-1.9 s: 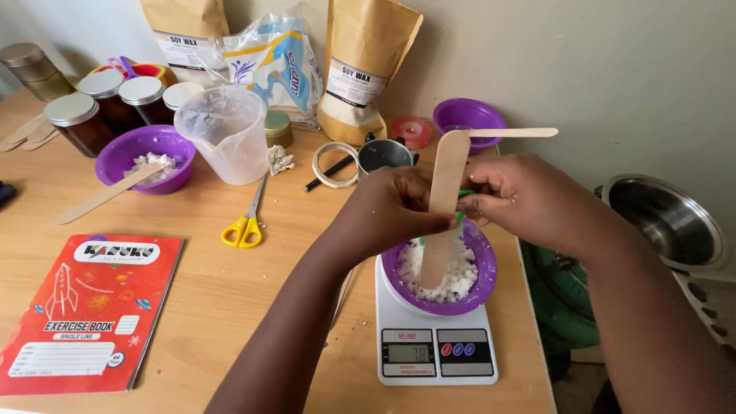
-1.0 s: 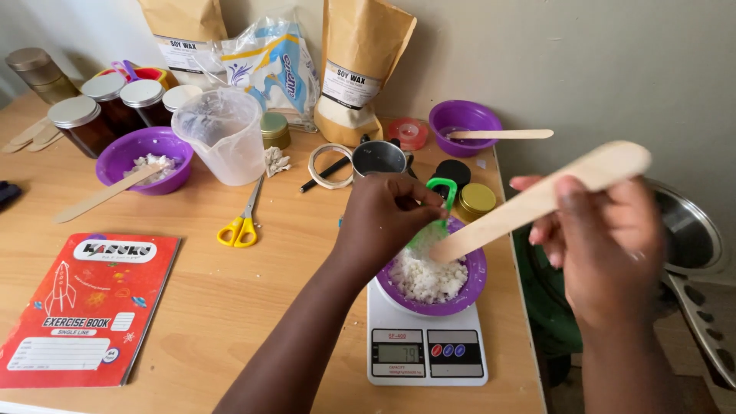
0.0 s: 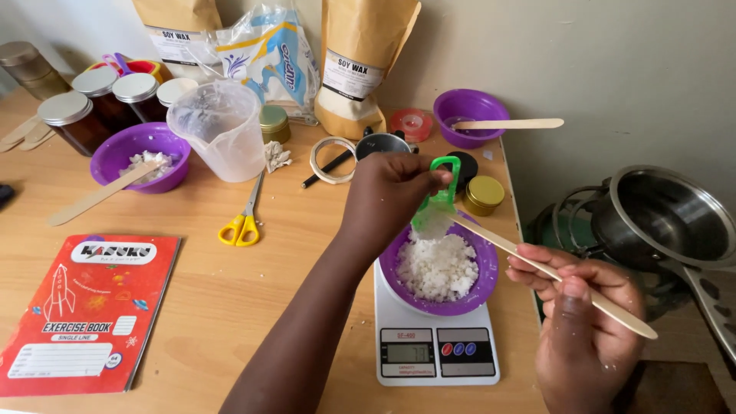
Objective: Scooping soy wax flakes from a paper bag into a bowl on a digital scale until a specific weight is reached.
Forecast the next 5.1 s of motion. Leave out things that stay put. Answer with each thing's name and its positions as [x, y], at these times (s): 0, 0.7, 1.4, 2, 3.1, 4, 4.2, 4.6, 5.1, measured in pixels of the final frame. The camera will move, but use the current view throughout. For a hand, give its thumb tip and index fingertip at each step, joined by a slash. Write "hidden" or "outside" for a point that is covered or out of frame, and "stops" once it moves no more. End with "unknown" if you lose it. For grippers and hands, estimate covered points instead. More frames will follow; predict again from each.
green plastic measuring scoop: [437, 207] [462, 205] [458, 206] [453, 201] [461, 211] [457, 207] [453, 206] [467, 206] [458, 198]
flat wooden spatula stick: [551, 274] [523, 264] [552, 285] [545, 286] [523, 287] [535, 266] [537, 286] [522, 278] [535, 280]
left hand: [448, 174]/[445, 189] [461, 189]/[455, 208] [462, 189]/[459, 201] [459, 183]/[461, 183] [452, 192]/[465, 203] [450, 184]/[463, 183] [453, 182]/[459, 186] [468, 193]/[464, 209] [459, 180]/[454, 198]
right hand: [575, 284]/[564, 274] [518, 262]/[520, 261] [568, 287]/[562, 282] [562, 295]/[560, 286] [522, 288]/[525, 285] [541, 261]/[524, 252] [548, 289]/[533, 277] [517, 276]/[509, 267] [544, 279]/[534, 271]

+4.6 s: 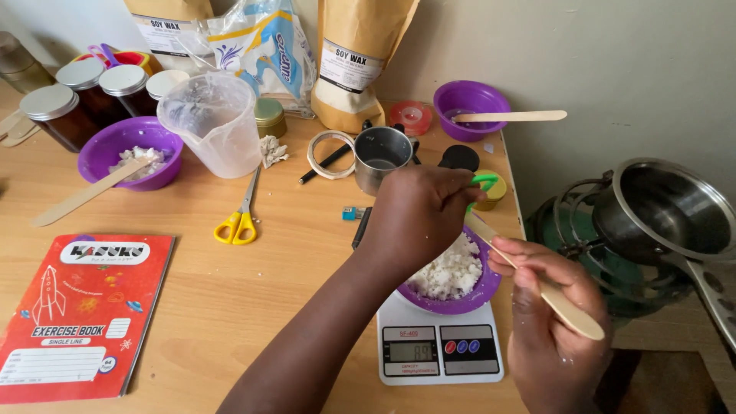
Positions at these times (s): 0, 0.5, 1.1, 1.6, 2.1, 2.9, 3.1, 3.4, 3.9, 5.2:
green plastic measuring scoop: [474, 201] [464, 193] [468, 200] [450, 194] [444, 194] [449, 194] [451, 194] [460, 201] [454, 197] [456, 195]
flat wooden spatula stick: [532, 276] [546, 278] [545, 281] [557, 287] [599, 266] [595, 264] [583, 263] [587, 268] [597, 263] [579, 267]
left hand: [475, 188]/[470, 204] [465, 174]/[460, 193] [468, 178]/[472, 188] [447, 162]/[453, 169] [446, 157]/[442, 169] [450, 159]/[453, 156] [450, 160]/[450, 172] [463, 171]/[460, 181] [453, 165]/[457, 167] [456, 163]/[429, 191]
right hand: [527, 274]/[519, 265] [556, 277]/[544, 268] [550, 279]/[539, 272] [580, 292]/[565, 285] [656, 265]/[641, 267] [640, 257]/[613, 261] [630, 260]/[610, 258] [633, 267]/[617, 264] [651, 255]/[616, 262] [627, 267]/[598, 265]

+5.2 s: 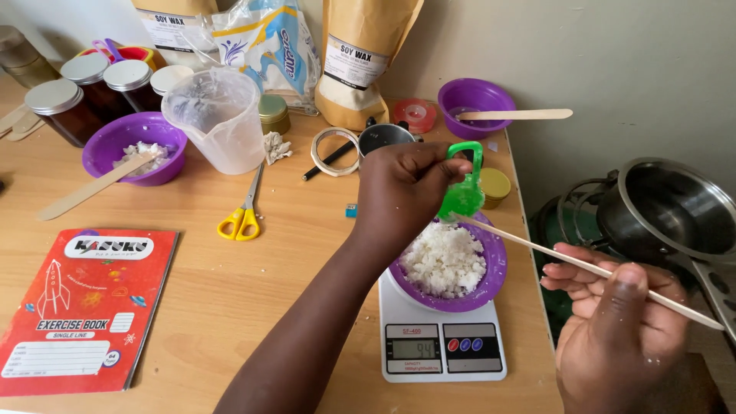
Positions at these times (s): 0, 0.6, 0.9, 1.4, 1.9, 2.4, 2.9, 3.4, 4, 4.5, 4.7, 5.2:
green plastic measuring scoop: [462, 193] [460, 196] [452, 199] [460, 208] [474, 199] [461, 194] [455, 216] [454, 208] [454, 198] [448, 210] [450, 209] [448, 202]
flat wooden spatula stick: [585, 267] [584, 270] [575, 292] [517, 298] [587, 257] [576, 290] [616, 284] [554, 317] [533, 315] [522, 305] [514, 304] [506, 323]
left hand: [462, 160]/[435, 188] [460, 164]/[462, 167] [454, 160]/[433, 190] [462, 170]/[456, 197] [475, 173]/[483, 170] [462, 165]/[471, 159] [469, 179]/[460, 200] [464, 170]/[458, 188] [454, 150]/[445, 182] [460, 169]/[446, 195] [459, 162]/[454, 186] [446, 153]/[442, 179]
right hand: [635, 266]/[604, 264] [623, 270]/[602, 268] [603, 297]/[590, 292] [500, 319]/[503, 298] [632, 253]/[611, 253] [596, 291]/[592, 290] [723, 322]/[695, 310] [548, 353]/[571, 349] [522, 340]/[545, 339] [506, 333]/[527, 332] [495, 334]/[513, 336] [487, 339]/[505, 341]

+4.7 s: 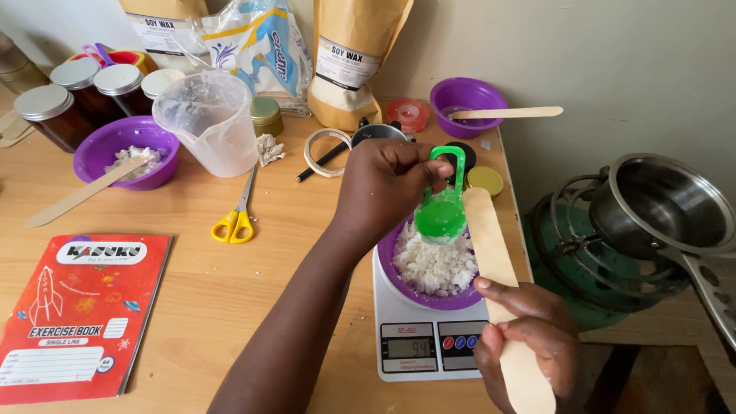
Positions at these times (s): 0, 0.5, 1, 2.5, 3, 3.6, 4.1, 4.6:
green plastic measuring scoop: [442, 207] [440, 200] [444, 203] [442, 222] [443, 226] [433, 224] [437, 230] [435, 201]
flat wooden spatula stick: [505, 300] [498, 319] [501, 310] [505, 308] [531, 285] [500, 299] [513, 290] [552, 297]
left hand: [450, 160]/[445, 184] [437, 151]/[433, 177] [444, 154]/[437, 184] [453, 174]/[467, 180] [433, 181]/[465, 196] [433, 173]/[450, 180] [428, 182]/[461, 196] [420, 145]/[425, 151]
right hand: [487, 329]/[504, 331] [480, 335]/[498, 337] [482, 336]/[500, 341] [506, 338]/[498, 329] [539, 304]/[533, 296] [496, 338]/[497, 331] [513, 309]/[504, 295] [568, 305]/[568, 292]

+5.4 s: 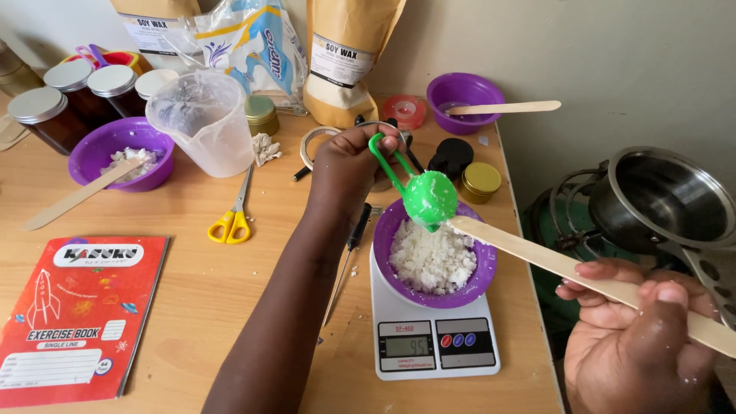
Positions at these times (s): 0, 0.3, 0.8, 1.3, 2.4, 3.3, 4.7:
flat wooden spatula stick: [595, 281] [581, 278] [592, 276] [596, 278] [590, 285] [576, 289] [459, 293]
left hand: [394, 140]/[397, 140] [395, 141]/[400, 141] [388, 140]/[394, 144] [390, 141]/[392, 143] [395, 144]/[396, 139] [396, 141]/[400, 139] [387, 145]/[395, 156]
right hand: [665, 288]/[643, 288] [630, 283]/[620, 278] [659, 285]/[640, 285] [678, 288]/[656, 292] [681, 304]/[662, 309] [638, 287]/[616, 285] [478, 371]/[462, 343]

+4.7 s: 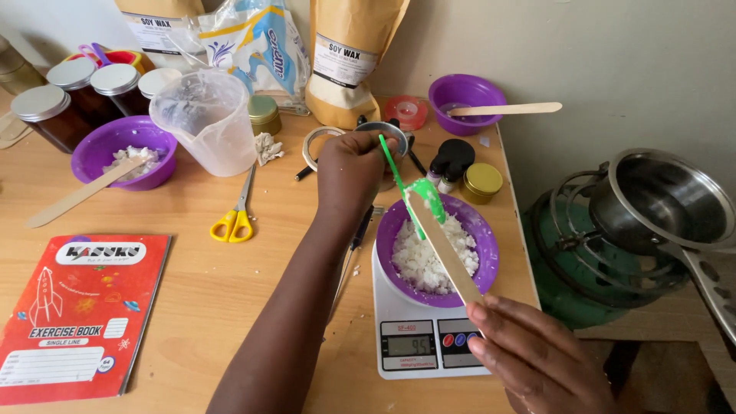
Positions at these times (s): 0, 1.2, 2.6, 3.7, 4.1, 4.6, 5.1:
green plastic measuring scoop: [421, 195] [439, 207] [430, 204] [436, 200] [431, 203] [428, 209] [425, 211]
flat wooden spatula stick: [466, 290] [583, 274] [524, 302] [576, 294] [487, 301] [487, 294] [514, 315]
left hand: [394, 143]/[401, 154] [413, 158]/[428, 153] [401, 150]/[415, 148] [416, 137]/[429, 137] [413, 140]/[423, 140] [409, 147]/[424, 147] [411, 161]/[448, 158]
right hand: [485, 367]/[469, 339] [656, 265]/[616, 277] [539, 387]/[531, 330] [615, 318]/[613, 299] [482, 332]/[483, 307] [487, 321]/[487, 299] [536, 386]/[518, 331]

